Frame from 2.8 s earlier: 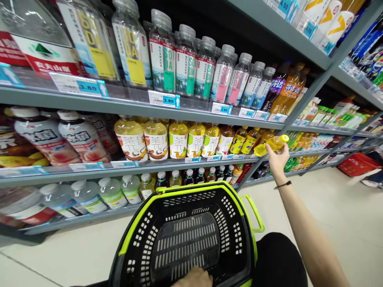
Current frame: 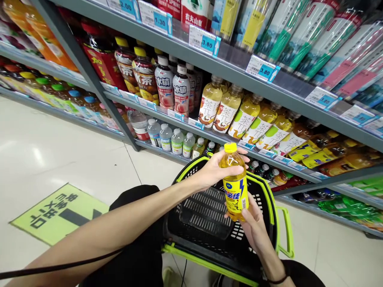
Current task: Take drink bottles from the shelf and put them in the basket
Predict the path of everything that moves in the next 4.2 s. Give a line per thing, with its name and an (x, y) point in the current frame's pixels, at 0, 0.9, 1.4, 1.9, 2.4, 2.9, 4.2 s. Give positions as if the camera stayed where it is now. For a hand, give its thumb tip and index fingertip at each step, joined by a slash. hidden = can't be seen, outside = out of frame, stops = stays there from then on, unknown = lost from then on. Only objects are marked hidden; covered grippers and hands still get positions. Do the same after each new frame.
left hand: (245, 170)/(245, 155) (246, 169)/(241, 158) (246, 169)/(240, 159) (243, 165)/(239, 157) (242, 164)/(237, 157) (243, 162)/(237, 156) (249, 165)/(238, 157)
right hand: (242, 208)/(240, 188) (240, 208)/(232, 194) (236, 214)/(230, 197) (234, 218)/(227, 199) (234, 217)/(227, 199) (237, 212)/(228, 194) (238, 216)/(231, 196)

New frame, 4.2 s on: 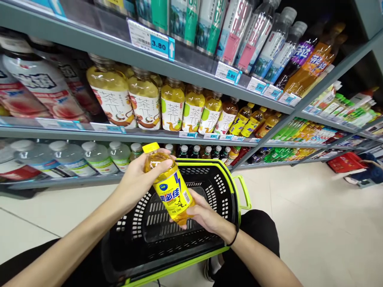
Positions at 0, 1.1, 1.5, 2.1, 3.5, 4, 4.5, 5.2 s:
left hand: (174, 159)/(169, 153) (170, 163)/(168, 156) (171, 166)/(169, 156) (172, 175)/(169, 160) (151, 154)/(164, 143) (149, 157)/(165, 145) (149, 158)/(165, 146) (161, 186)/(169, 163)
right hand: (183, 214)/(175, 196) (179, 217)/(171, 197) (181, 218)/(173, 197) (182, 219)/(175, 198) (185, 215)/(173, 213) (189, 213)/(167, 222) (188, 214)/(169, 222) (181, 214)/(194, 189)

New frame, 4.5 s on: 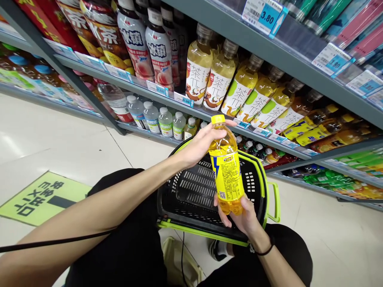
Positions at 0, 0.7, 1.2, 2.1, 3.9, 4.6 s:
yellow-label drink bottle: (226, 167) (229, 168) (224, 170) (224, 172) (217, 189) (231, 178)
left hand: (226, 133)/(236, 126) (238, 163)/(242, 143) (236, 172)/(241, 152) (235, 173)/(240, 156) (225, 197)/(230, 189) (208, 177)/(202, 171)
right hand: (241, 197)/(218, 195) (223, 193)/(239, 176) (222, 191)/(239, 177) (221, 192)/(238, 179) (228, 185)/(235, 192) (238, 175)/(244, 176)

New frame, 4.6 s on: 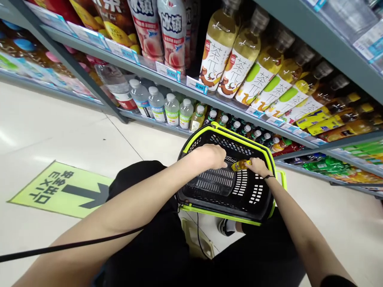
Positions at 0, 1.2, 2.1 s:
right hand: (246, 163)/(251, 164) (250, 155)/(257, 164) (327, 120)/(341, 117)

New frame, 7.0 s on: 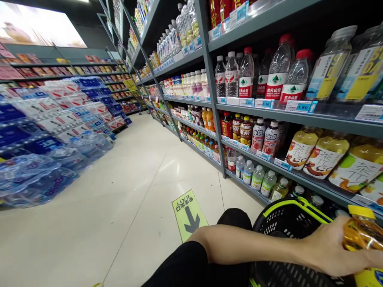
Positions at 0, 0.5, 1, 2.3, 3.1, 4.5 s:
yellow-label drink bottle: (368, 251) (359, 248) (367, 270) (364, 261) (373, 259) outside
left hand: outside (379, 234)/(374, 221) outside/(371, 221) outside/(379, 241) outside/(376, 235) (381, 237)/(368, 214)

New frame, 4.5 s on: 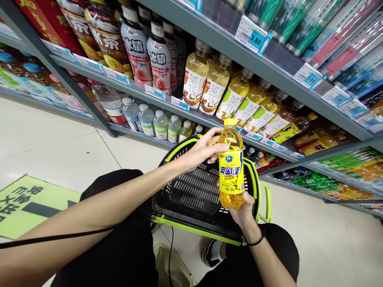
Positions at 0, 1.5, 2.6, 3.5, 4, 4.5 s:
yellow-label drink bottle: (231, 165) (221, 176) (216, 177) (218, 174) stops
left hand: (231, 148)/(229, 135) (234, 181)/(232, 164) (213, 172)/(210, 169) (213, 188)/(210, 184) (209, 180)/(208, 177) (210, 184)/(209, 179)
right hand: (243, 191)/(225, 184) (235, 172)/(235, 161) (221, 174)/(224, 173) (281, 145)/(281, 147) (289, 127)/(291, 128) (282, 133)/(285, 133)

